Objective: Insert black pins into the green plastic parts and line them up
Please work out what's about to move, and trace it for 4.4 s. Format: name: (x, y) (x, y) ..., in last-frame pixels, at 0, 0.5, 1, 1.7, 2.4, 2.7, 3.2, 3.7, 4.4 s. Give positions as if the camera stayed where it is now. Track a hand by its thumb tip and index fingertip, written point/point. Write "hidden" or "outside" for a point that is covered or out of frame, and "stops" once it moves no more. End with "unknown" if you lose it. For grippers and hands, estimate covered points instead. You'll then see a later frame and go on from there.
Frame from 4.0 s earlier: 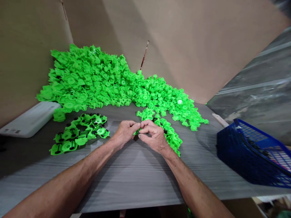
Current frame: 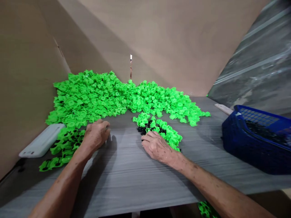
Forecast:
handful of green plastic parts: hidden hidden hidden (108, 109) (117, 128) (117, 140) (117, 140) (119, 145) (124, 147)
left hand: (108, 129)/(110, 127) (134, 123)/(138, 118) (132, 128)/(134, 124) (119, 108)/(113, 101) (126, 130)/(131, 126) (128, 120)/(129, 117) (121, 120)/(123, 117) (134, 145)/(135, 130) (117, 153)/(117, 144)
right hand: (145, 145)/(145, 148) (155, 137)/(155, 139) (152, 140)/(152, 143) (138, 151)/(135, 145) (139, 151)/(138, 146) (139, 150)/(138, 146) (139, 151)/(138, 147) (140, 149)/(138, 148) (142, 149)/(139, 149)

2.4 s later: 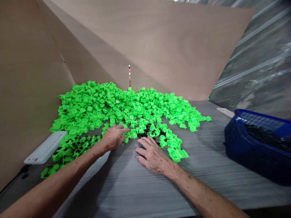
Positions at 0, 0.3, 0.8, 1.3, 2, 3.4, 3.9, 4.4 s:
bunch of assembled green parts with black pins: (73, 150) (73, 150) (73, 150) (73, 150) (73, 150) (79, 158) (80, 158) (77, 157)
handful of green plastic parts: (116, 134) (115, 147) (115, 147) (117, 152) (122, 154) (120, 156) stops
left hand: (125, 137)/(130, 132) (126, 127)/(128, 124) (121, 127)/(122, 123) (132, 152)/(133, 137) (115, 160)/(115, 151) (78, 171)/(75, 151) (78, 170)/(75, 152) (72, 169)/(69, 151)
right hand: (137, 158)/(137, 153) (137, 157)/(137, 153) (138, 158)/(136, 154) (138, 156)/(137, 155) (140, 156)/(137, 156) (83, 171)/(75, 148) (83, 172)/(69, 151) (76, 173)/(63, 148)

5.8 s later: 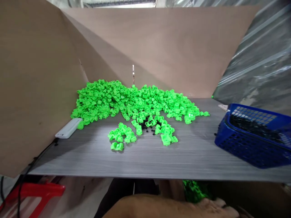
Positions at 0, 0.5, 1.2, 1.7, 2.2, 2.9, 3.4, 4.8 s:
green plastic part: hidden hidden hidden hidden (136, 124) (133, 126) (132, 124) (99, 130)
black pin: hidden hidden hidden hidden (142, 119) (137, 124) hidden (101, 132)

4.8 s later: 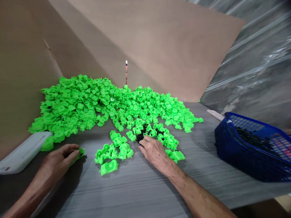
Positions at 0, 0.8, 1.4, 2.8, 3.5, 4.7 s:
green plastic part: (79, 154) (119, 148) (131, 142) (134, 144) (133, 146) (128, 137)
black pin: (83, 156) (119, 143) hidden (131, 145) hidden hidden
black pin: hidden hidden (144, 140) (143, 139) (137, 147) hidden
left hand: (82, 150)/(80, 150) (122, 145)/(120, 139) (137, 140)/(131, 137) (136, 137)/(138, 138) (138, 137)/(136, 140) (130, 133)/(130, 131)
right hand: (140, 148)/(140, 148) (146, 144)/(143, 146) (145, 140)/(143, 139) (144, 141)/(143, 141) (141, 146)/(136, 149) (142, 142)/(139, 142)

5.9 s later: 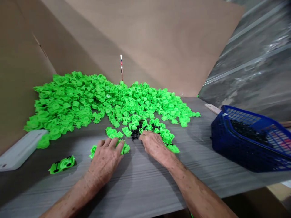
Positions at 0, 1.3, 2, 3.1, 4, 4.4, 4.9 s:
green plastic part: hidden (128, 139) (127, 140) (128, 139) (119, 131) (119, 132) (120, 134)
left hand: (119, 151)/(125, 144) (132, 130)/(134, 131) (132, 130)/(133, 135) (128, 134)/(130, 134) (125, 132)/(122, 125) (123, 130)/(120, 127) (125, 130)/(123, 130)
right hand: (144, 140)/(142, 144) (137, 138)/(133, 140) (135, 141)/(129, 143) (133, 143)/(129, 143) (146, 130)/(143, 132) (139, 138)/(136, 140) (138, 140)/(136, 142)

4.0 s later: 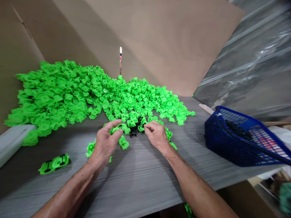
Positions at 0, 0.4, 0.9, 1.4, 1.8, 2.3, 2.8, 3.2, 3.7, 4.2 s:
green plastic part: (119, 128) (120, 129) (121, 132) (122, 134) (124, 137) (124, 139) (125, 140) stops
left hand: (126, 129)/(122, 121) (124, 127)/(120, 123) (126, 127)/(123, 127) (125, 128)/(126, 127) (127, 127)/(129, 131) (128, 128)/(130, 135) (130, 128)/(128, 138) (132, 129)/(128, 139) (131, 130)/(130, 135) (130, 130)/(130, 132)
right hand: (145, 127)/(142, 129) (138, 135)/(134, 137) (136, 138)/(135, 139) (133, 137)/(134, 139) (138, 132)/(136, 134) (133, 140)/(129, 142) (133, 141)/(128, 143) (133, 141)/(128, 144) (132, 140)/(130, 141) (132, 141)/(130, 142)

